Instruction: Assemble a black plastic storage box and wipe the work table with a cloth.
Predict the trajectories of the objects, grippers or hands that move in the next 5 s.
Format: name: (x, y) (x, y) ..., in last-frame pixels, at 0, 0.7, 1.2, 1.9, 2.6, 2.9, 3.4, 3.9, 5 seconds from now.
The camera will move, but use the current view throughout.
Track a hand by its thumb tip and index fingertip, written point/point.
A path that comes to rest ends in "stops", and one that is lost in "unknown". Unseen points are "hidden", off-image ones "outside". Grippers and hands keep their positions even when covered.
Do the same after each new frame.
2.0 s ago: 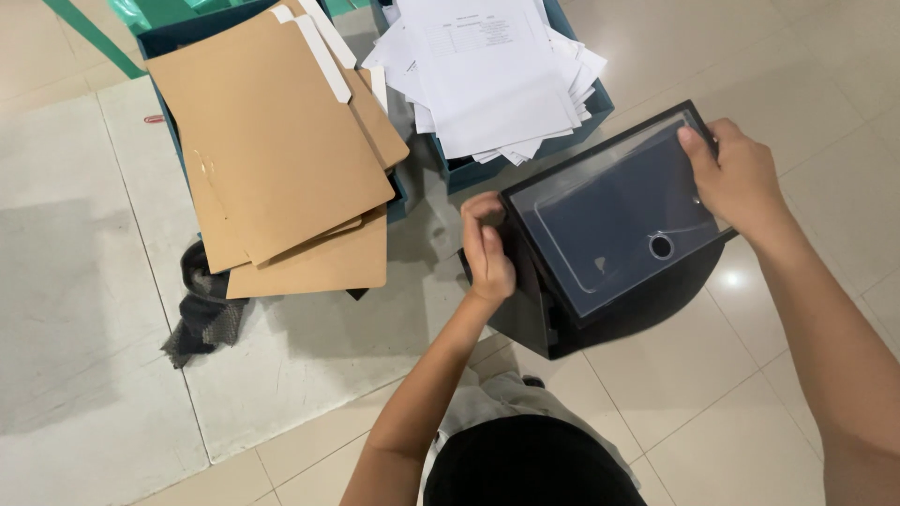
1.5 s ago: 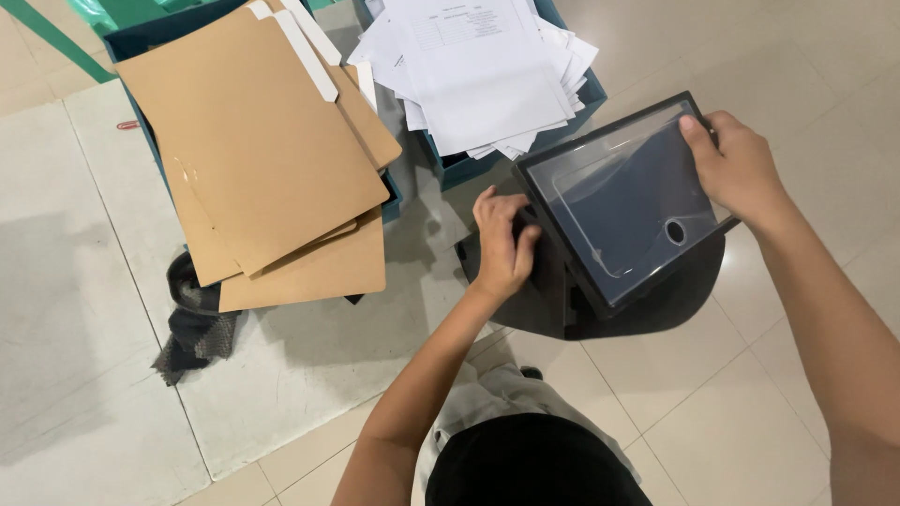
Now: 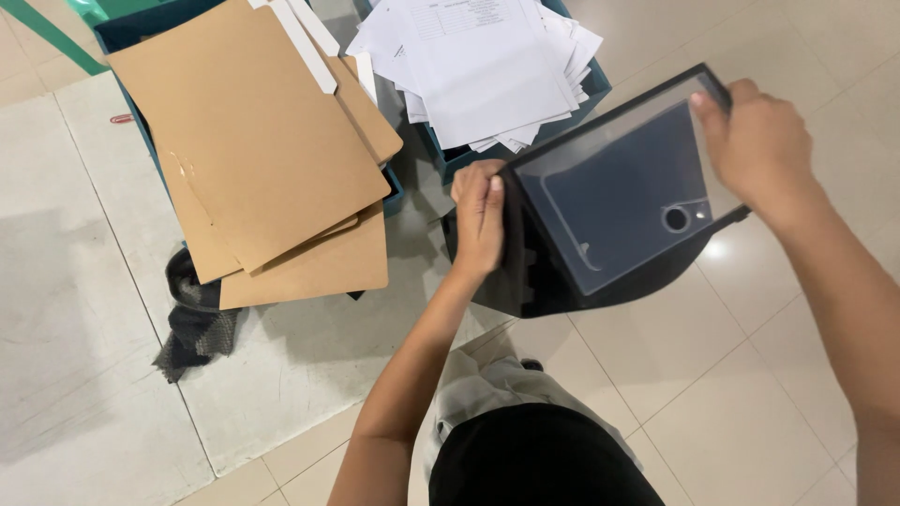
black plastic storage box body: (541, 274) (568, 237) (559, 244) (558, 247) (551, 258) (526, 251) (527, 247) (512, 252) (538, 234)
black-framed clear box door: (630, 186) (597, 192) (588, 181) (569, 188) (561, 211) (533, 202) (534, 191) (518, 199) (544, 178)
left hand: (502, 181)/(511, 174) (492, 190)/(472, 138) (474, 179)/(458, 141) (445, 170)/(448, 152) (449, 160)/(458, 155) (513, 168)/(495, 136) (607, 159)/(607, 125) (590, 157)/(592, 137) (604, 125)/(575, 110)
right hand: (700, 106)/(727, 119) (687, 121)/(698, 77) (664, 120)/(683, 76) (640, 104)/(626, 103) (645, 143)/(619, 137) (633, 138)/(605, 135) (635, 151)/(614, 139) (615, 152)/(601, 142) (659, 240)/(662, 201)

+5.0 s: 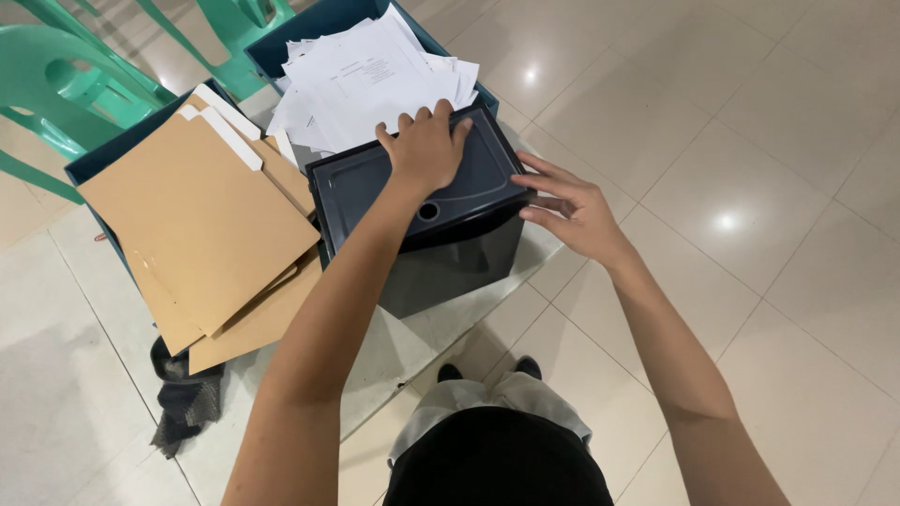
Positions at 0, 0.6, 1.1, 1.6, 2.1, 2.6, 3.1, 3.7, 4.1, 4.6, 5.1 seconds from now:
black plastic storage box body: (429, 232) (429, 231) (425, 233) (441, 214) (465, 208) (475, 212) (467, 217) (466, 219) (469, 212) (466, 215) (468, 224)
black-framed clear box door: (418, 181) (418, 176) (416, 175) (434, 172) (454, 164) (459, 165) (455, 167) (455, 168) (458, 164) (454, 168) (461, 177)
left hand: (465, 123)/(446, 118) (459, 118)/(443, 111) (456, 122)/(441, 115) (506, 215)/(496, 151) (525, 206)/(523, 147) (531, 209)/(526, 151) (519, 203)/(523, 152) (527, 205)/(520, 149) (528, 209)/(528, 154) (509, 223)/(509, 157) (412, 260)/(407, 225)
right hand: (524, 209)/(515, 174) (489, 217)/(520, 170) (510, 203)/(514, 177) (530, 189)/(534, 158) (553, 191)/(559, 148) (556, 193)/(563, 149) (555, 187)/(553, 162) (557, 192)/(566, 161) (562, 191)/(564, 176) (535, 210)/(534, 187) (544, 205)/(539, 190)

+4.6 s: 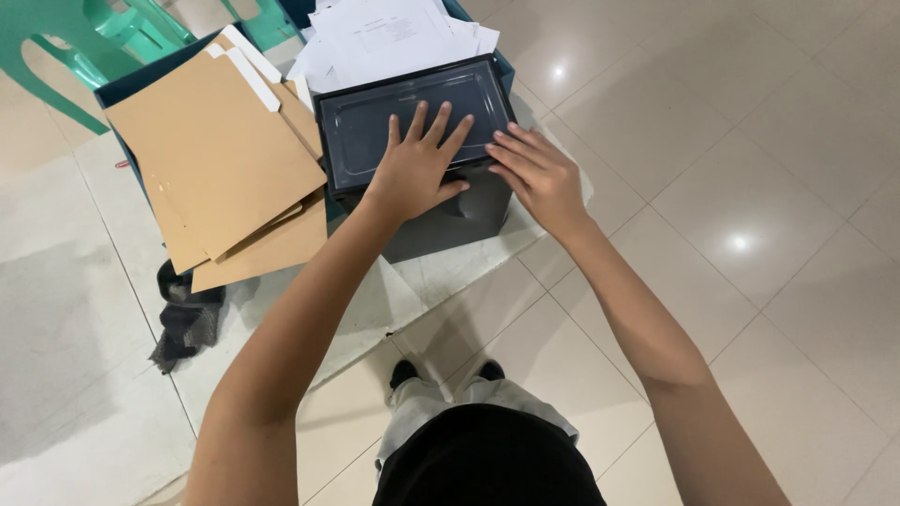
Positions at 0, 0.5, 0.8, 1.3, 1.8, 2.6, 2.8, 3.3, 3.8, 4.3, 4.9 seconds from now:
black plastic storage box body: (425, 174) (423, 181) (417, 175) (415, 167) (401, 156) (420, 160) (422, 156) (424, 155) (428, 155) (471, 155) (533, 129)
black-framed clear box door: (415, 125) (418, 132) (413, 131) (409, 122) (395, 120) (417, 123) (419, 120) (422, 121) (428, 149) (474, 150) (534, 122)
left hand: (469, 188)/(472, 121) (365, 211)/(360, 174) (371, 212)/(363, 181) (382, 157)/(332, 92) (414, 158)/(329, 87) (357, 106)/(320, 90) (331, 101)/(296, 83) (326, 91)/(320, 99) (323, 134)/(335, 134) (357, 145)/(354, 139) (371, 166)/(358, 127)
right hand: (491, 174)/(489, 150) (500, 170)/(495, 154) (497, 168)/(501, 151) (460, 136)/(444, 62) (398, 107)/(418, 59) (453, 65)/(464, 49) (468, 49)/(462, 40) (478, 50)/(477, 60) (500, 58)/(487, 72) (559, 57)/(532, 77) (654, 23)/(615, 32)

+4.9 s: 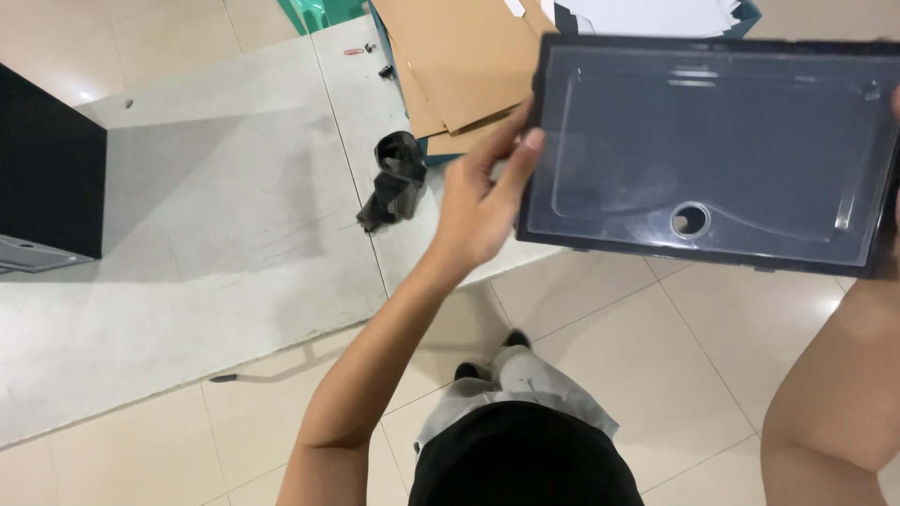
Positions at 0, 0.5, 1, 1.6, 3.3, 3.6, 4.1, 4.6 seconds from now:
black plastic storage box body: (703, 162) (425, 161) (296, 127) (359, 144) (409, 125) (435, 135) (446, 143) (391, 120)
black-framed clear box door: (707, 155) (424, 133) (284, 75) (356, 104) (402, 82) (442, 99) (462, 117) (397, 60)
left hand: (536, 140)/(529, 97) (252, 131)/(269, 95) (118, 89)/(168, 91) (343, 119)/(298, 61) (283, 81)/(286, 73) (316, 181)/(317, 170) (354, 186)/(356, 175) (318, 163)/(331, 166)
right hand: (882, 99)/(821, 93) (562, 93)/(545, 64) (390, 43)/(384, 14) (378, 96)/(407, 44) (465, 188)/(470, 177) (463, 189)/(479, 168) (460, 202)/(483, 179) (416, 178)/(435, 159)

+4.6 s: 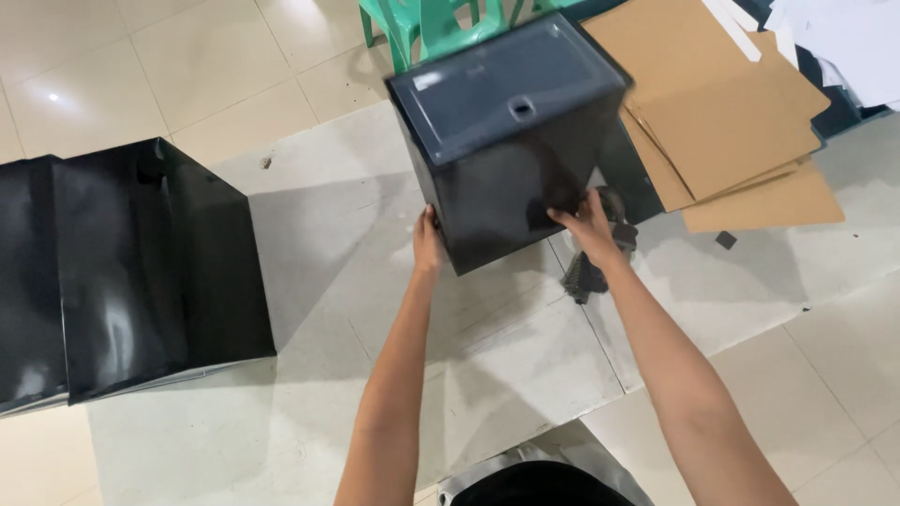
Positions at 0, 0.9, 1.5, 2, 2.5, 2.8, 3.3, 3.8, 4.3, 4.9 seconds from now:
black plastic storage box body: (506, 152) (530, 196) (538, 244) (466, 261) (458, 255) (453, 252) (439, 182) (291, 199) (249, 201) (249, 201)
black-framed clear box door: (509, 87) (605, 236) hidden hidden hidden (477, 346) (395, 286) (309, 309) (278, 287) (278, 287)
dark gray cloth: (593, 264) (593, 264) (593, 264) (593, 264) (593, 264) (593, 264) (593, 264) (593, 264) (593, 264) (535, 234)
left hand: (429, 209)/(436, 207) (429, 221)/(381, 176) (422, 205)/(416, 202) (429, 183)/(418, 170) (444, 195)/(427, 172) (377, 254)/(332, 241) (371, 273)/(341, 247) (329, 311)/(260, 304) (377, 313)/(357, 296) (401, 269)/(381, 246)
right hand: (554, 213)/(568, 187) (612, 172)/(566, 176) (628, 206)/(596, 214) (528, 241)/(518, 242) (514, 234)/(511, 223) (499, 236)/(496, 241) (473, 223)/(473, 214) (350, 238)/(350, 213) (384, 241)/(388, 221) (525, 264)/(532, 244)

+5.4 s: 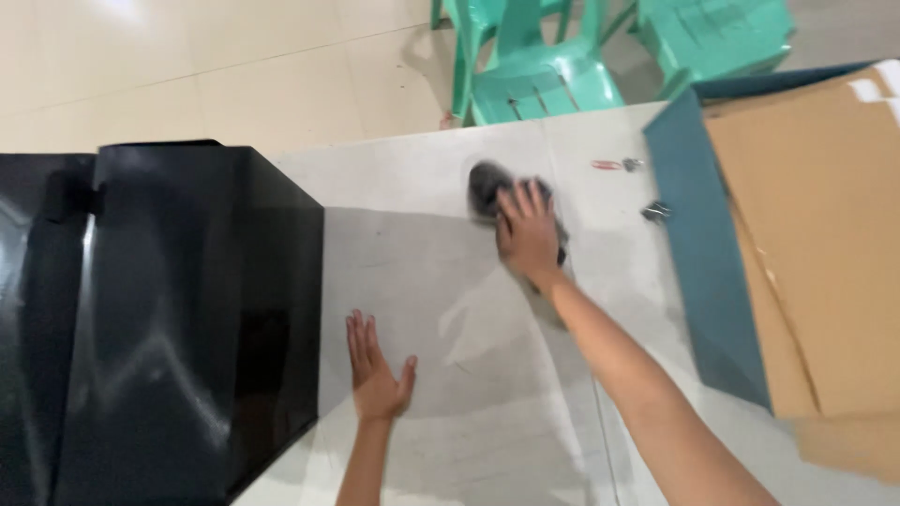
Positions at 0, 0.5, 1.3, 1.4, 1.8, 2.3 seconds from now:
dark gray cloth: (515, 211) (396, 314) (600, 451) (696, 428) outside (672, 413)
left hand: (413, 355)/(367, 318) (403, 362)/(355, 325) (415, 452)/(411, 419) (387, 488)/(382, 454) outside/(342, 504) outside/(362, 497)
right hand: (497, 221)/(499, 191) (401, 339)/(381, 311) (591, 494)/(591, 470) (653, 447)/(668, 429) outside (627, 431)/(651, 416)

